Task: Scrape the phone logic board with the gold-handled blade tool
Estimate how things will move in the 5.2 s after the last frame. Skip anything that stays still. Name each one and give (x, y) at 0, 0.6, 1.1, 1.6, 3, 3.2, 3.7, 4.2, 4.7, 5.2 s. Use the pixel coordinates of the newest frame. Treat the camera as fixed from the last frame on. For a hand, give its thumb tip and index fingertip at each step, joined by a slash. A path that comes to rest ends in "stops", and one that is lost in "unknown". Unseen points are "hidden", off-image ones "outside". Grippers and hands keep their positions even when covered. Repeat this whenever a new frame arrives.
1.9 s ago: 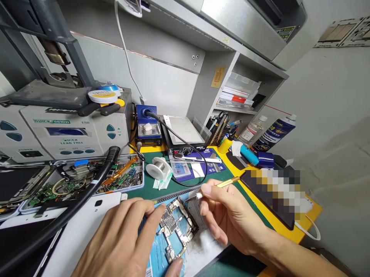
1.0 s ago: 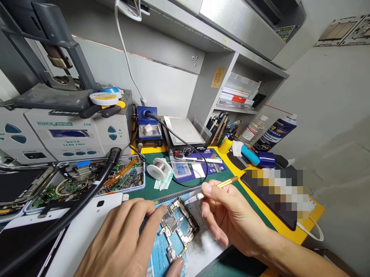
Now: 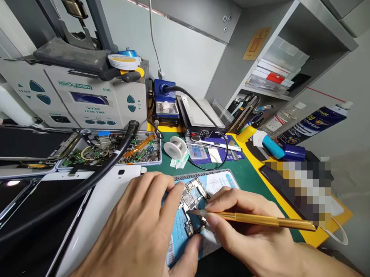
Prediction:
gold-handled blade tool: (250, 219) (252, 232) (253, 238) (253, 238) (254, 238) (254, 237) (253, 237) (253, 235) stops
right hand: (204, 216)/(208, 221) (204, 222)/(204, 226) (205, 224)/(201, 227) (206, 222)/(203, 225) (210, 222)/(204, 224) (211, 223)/(205, 226) (211, 225)/(205, 227) (211, 219)/(204, 221) stops

